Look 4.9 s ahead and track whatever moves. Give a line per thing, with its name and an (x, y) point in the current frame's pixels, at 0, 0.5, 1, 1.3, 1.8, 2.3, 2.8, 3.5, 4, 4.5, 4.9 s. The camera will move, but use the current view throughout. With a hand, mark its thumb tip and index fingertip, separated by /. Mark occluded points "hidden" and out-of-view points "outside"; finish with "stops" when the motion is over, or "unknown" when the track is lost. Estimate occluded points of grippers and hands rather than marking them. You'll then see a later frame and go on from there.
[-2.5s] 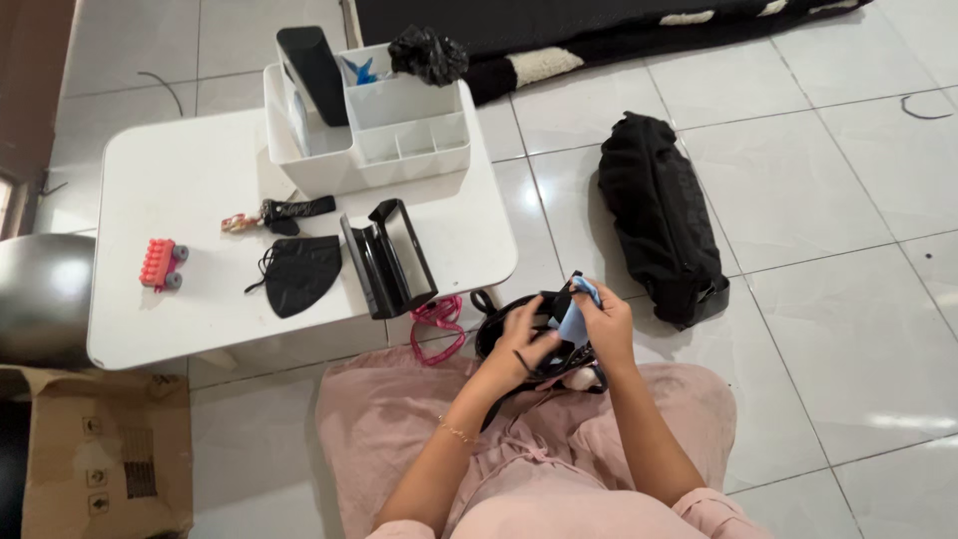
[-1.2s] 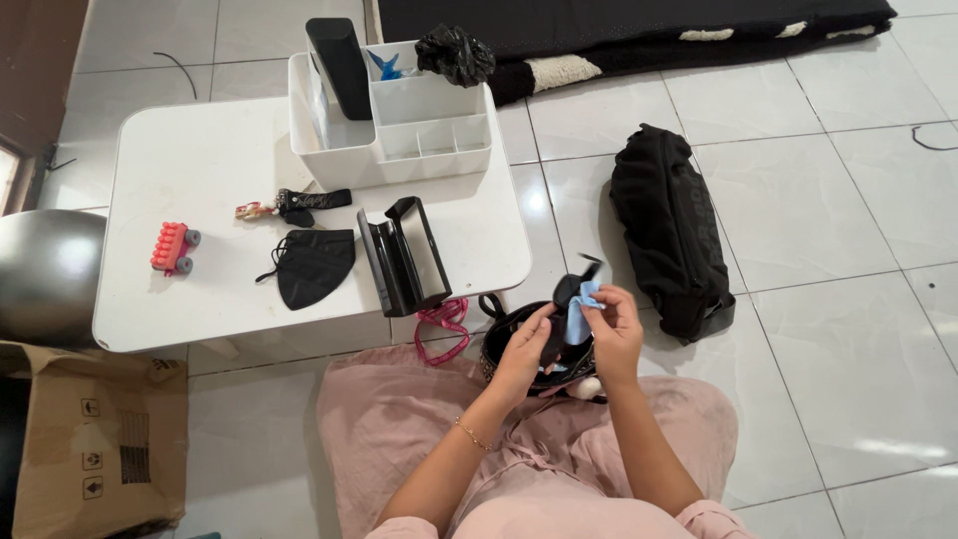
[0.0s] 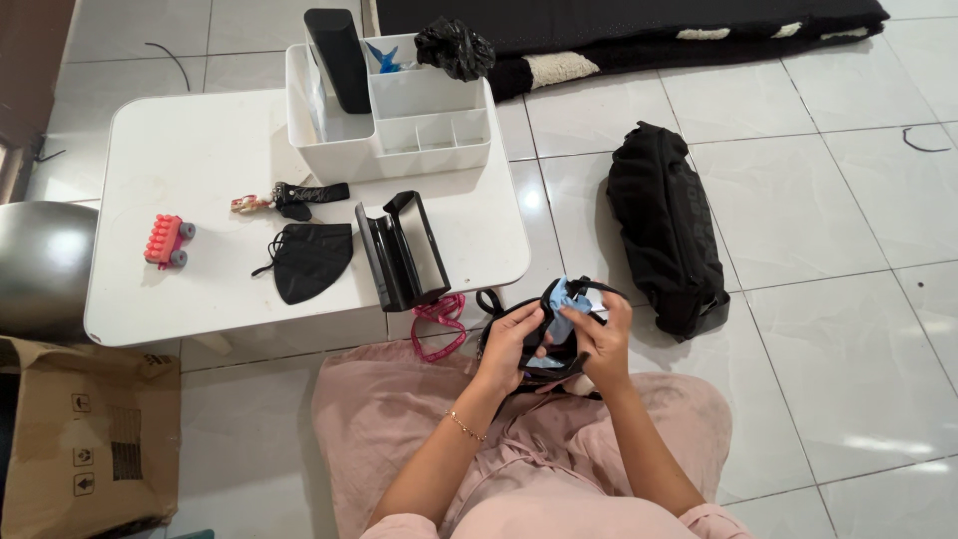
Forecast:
light blue cleaning cloth: (567, 299) (556, 289) (552, 304) (552, 307) (542, 309) (549, 305) (541, 306) (553, 324) (562, 309) (552, 316) (610, 292)
left hand: (539, 313)/(551, 305) (532, 318)/(545, 309) (526, 318)/(540, 307) (534, 321)/(549, 315) (524, 320)/(540, 315) (532, 321)/(544, 320) (525, 312)/(541, 314) (525, 314)/(531, 311) (525, 312)/(517, 308) (525, 309)/(516, 304) (537, 330)/(527, 316)
right hand: (580, 321)/(562, 308) (567, 320)/(554, 296) (564, 329)/(547, 309) (566, 328)/(548, 309) (561, 331)/(541, 309) (564, 331)/(547, 298) (555, 332)/(535, 304) (555, 318)/(552, 306) (583, 321)/(569, 299) (573, 334)/(548, 311) (631, 298)/(632, 280)

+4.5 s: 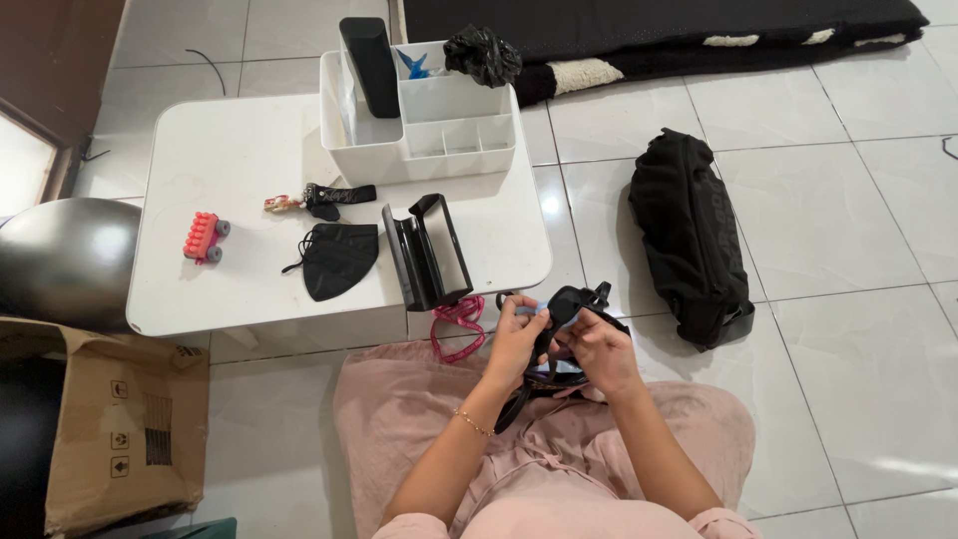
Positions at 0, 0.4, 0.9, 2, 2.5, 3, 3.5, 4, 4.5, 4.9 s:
black sunglasses: (554, 323) (549, 318) (557, 340) (559, 337) (551, 314) (554, 314) (559, 321) (601, 303) (581, 313) (572, 321)
light blue cleaning cloth: (570, 319) (630, 297) (588, 343) (627, 327) (573, 317) (574, 314) (571, 314) (624, 307) (603, 337) (585, 304)
left hand: (543, 311)/(534, 306) (555, 332)/(545, 318) (557, 347)/(561, 329) (562, 344)/(564, 338) (554, 317)/(559, 328) (548, 314)/(557, 331) (547, 308)/(555, 327) (547, 320)/(558, 313) (578, 343)/(582, 319) (563, 326)/(577, 313)
right hand: (591, 338)/(567, 314) (651, 303)/(652, 285) (584, 326)/(587, 318) (617, 313)/(619, 311) (579, 330)/(577, 317) (577, 332)/(572, 317) (564, 351)/(566, 321) (619, 294)/(618, 289) (614, 292)/(607, 302) (586, 313)/(582, 297)

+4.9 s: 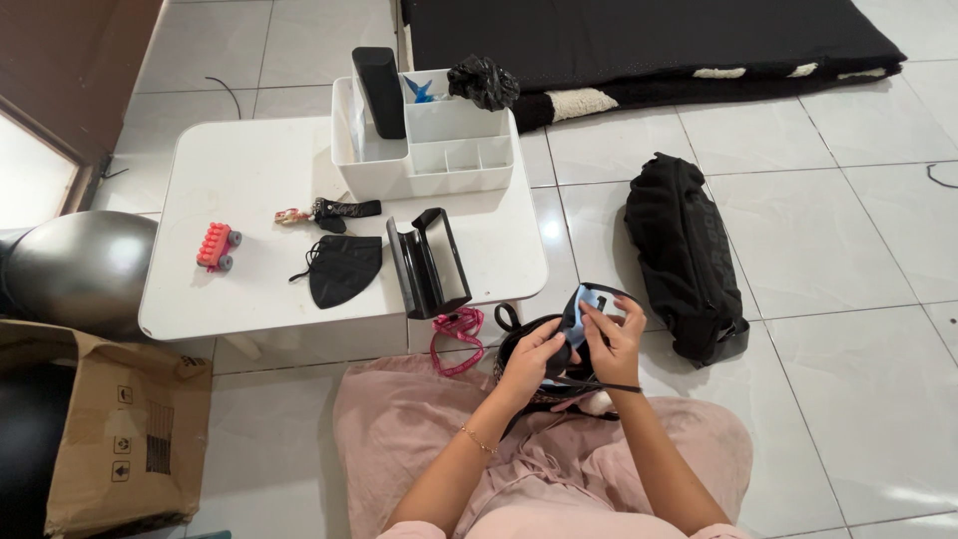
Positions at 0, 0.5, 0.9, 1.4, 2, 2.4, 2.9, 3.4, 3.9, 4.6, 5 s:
black sunglasses: (567, 331) (545, 326) (548, 328) (541, 325) (548, 328) (538, 329) (538, 329) (557, 339) stops
light blue cleaning cloth: (581, 314) (562, 318) (561, 314) (559, 314) (565, 311) (552, 319) (552, 323) (564, 310) stops
left hand: (559, 336)/(573, 324) (541, 330)/(556, 313) (544, 334)/(554, 308) (538, 332)/(547, 307) (543, 334)/(559, 318) (534, 336)/(547, 330) (532, 338)/(546, 318) (550, 341)/(567, 325) (550, 341)/(564, 324) (549, 339)/(560, 344) (548, 340)/(557, 318)
right hand: (581, 323)/(578, 307) (565, 334)/(561, 311) (567, 331)/(558, 314) (570, 331)/(560, 309) (569, 337)/(557, 305) (558, 340)/(545, 310) (562, 340)/(546, 317) (572, 316)/(569, 294) (568, 315)/(566, 302) (567, 317)/(565, 312) (572, 314)/(576, 316)

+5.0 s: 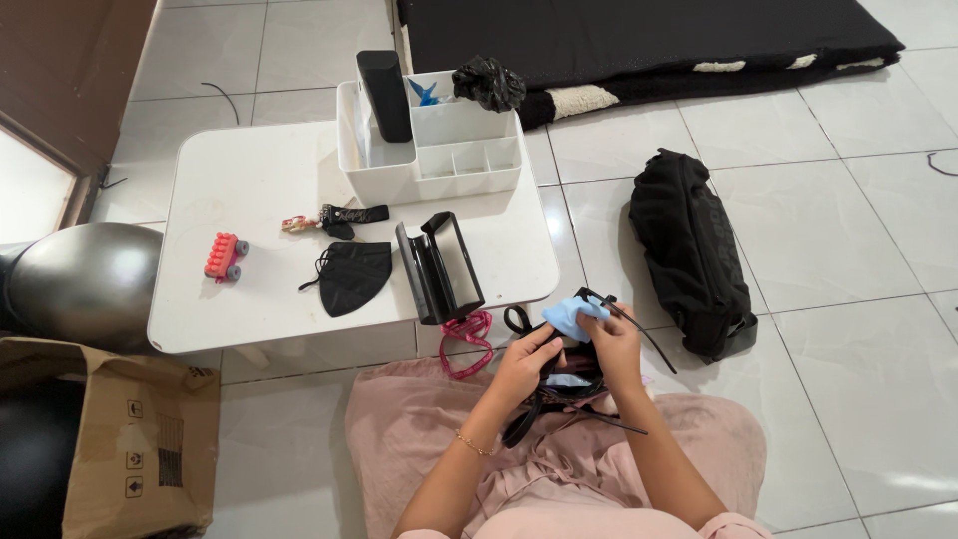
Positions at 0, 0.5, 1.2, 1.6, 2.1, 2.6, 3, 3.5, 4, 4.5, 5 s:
light blue cleaning cloth: (572, 316) (563, 313) (555, 321) (558, 323) (581, 326) (574, 328) (581, 327) (585, 324) (579, 326) (580, 331) (589, 336)
left hand: (558, 341)/(566, 319) (547, 335)/(561, 324) (545, 343)/(554, 351) (547, 341)/(559, 346) (548, 341)/(564, 327) (556, 349)/(570, 336) (562, 349)/(577, 340) (563, 341)/(579, 335) (558, 344)/(574, 334) (562, 346)/(579, 346) (564, 351)/(581, 343)
right hand: (581, 315)/(584, 316) (569, 319)/(565, 299) (560, 325)/(559, 297) (564, 324)/(560, 302) (587, 327)/(582, 312) (579, 317)/(576, 316) (585, 316)/(582, 312) (592, 318)/(587, 313) (588, 319)/(587, 313) (587, 326)/(584, 321) (599, 330)/(597, 322)

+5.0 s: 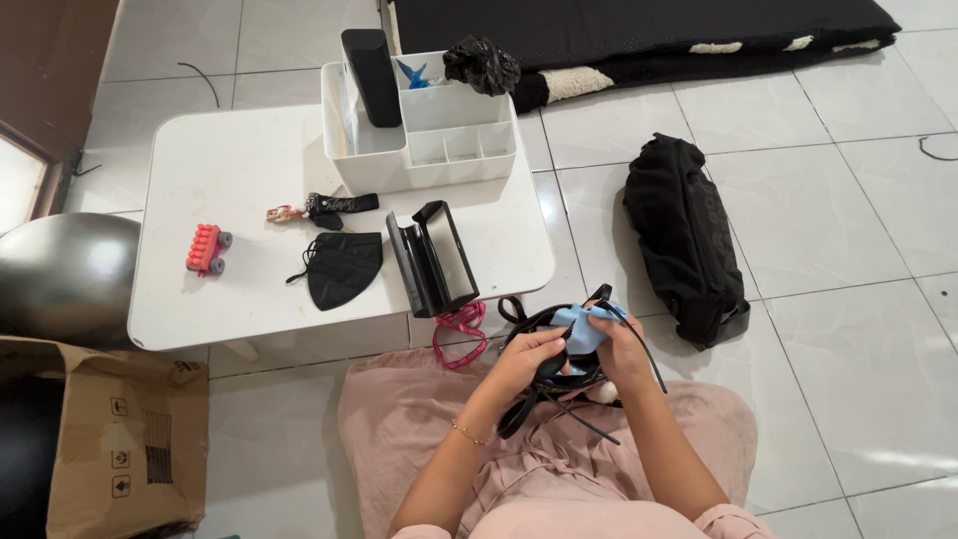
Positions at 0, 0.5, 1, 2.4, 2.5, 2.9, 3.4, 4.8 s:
black sunglasses: (564, 340) (556, 316) (550, 303) (539, 302) (544, 305) (550, 313) stops
light blue cleaning cloth: (584, 326) (589, 319) (560, 342) (578, 319) (574, 319) (568, 338) (565, 346) (564, 332)
left hand: (559, 342)/(576, 333) (545, 320)/(560, 308) (539, 310)/(551, 295) (556, 323)/(548, 298) (565, 334)/(556, 306) (561, 333)/(559, 314) (557, 332)/(553, 315) (550, 331)/(553, 312)
right hand: (594, 320)/(592, 312) (602, 308)/(597, 300) (557, 339)/(562, 331) (593, 315)/(586, 318) (585, 319)/(582, 320) (573, 332)/(576, 308) (574, 345)/(581, 340) (565, 327)/(556, 321)

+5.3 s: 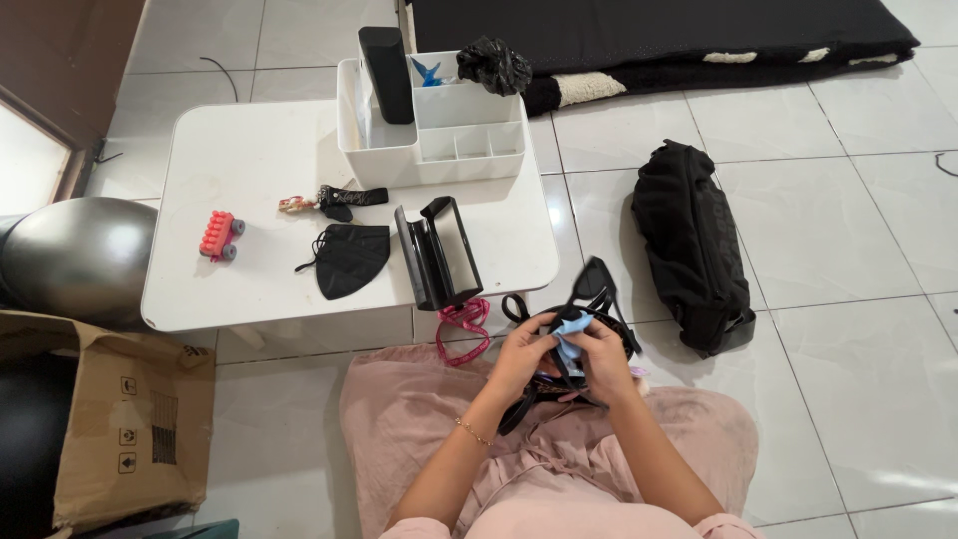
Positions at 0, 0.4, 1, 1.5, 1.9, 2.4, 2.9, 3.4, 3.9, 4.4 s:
black sunglasses: (575, 304) (589, 307) (592, 307) (635, 310) (624, 314) (626, 317) (627, 315) (617, 307) (578, 307) (574, 305)
light blue cleaning cloth: (570, 335) (581, 335) (584, 338) (608, 315) (598, 322) (600, 325) (603, 323) (604, 336) (608, 323) (602, 331)
left hand: (557, 335)/(563, 318) (565, 338)/(575, 315) (567, 337)/(579, 314) (694, 532)/(727, 522) outside outside outside (587, 324)/(585, 310) (590, 331)/(592, 330) (579, 319)/(580, 326)
right hand: (571, 331)/(568, 323) (575, 329)/(573, 325) (582, 328)/(579, 322) (612, 316)/(611, 311) (599, 321)/(597, 317) (599, 323)/(595, 317) (602, 321)/(599, 315) (600, 319)/(595, 318) (597, 328)/(602, 314) (621, 321)/(605, 321)

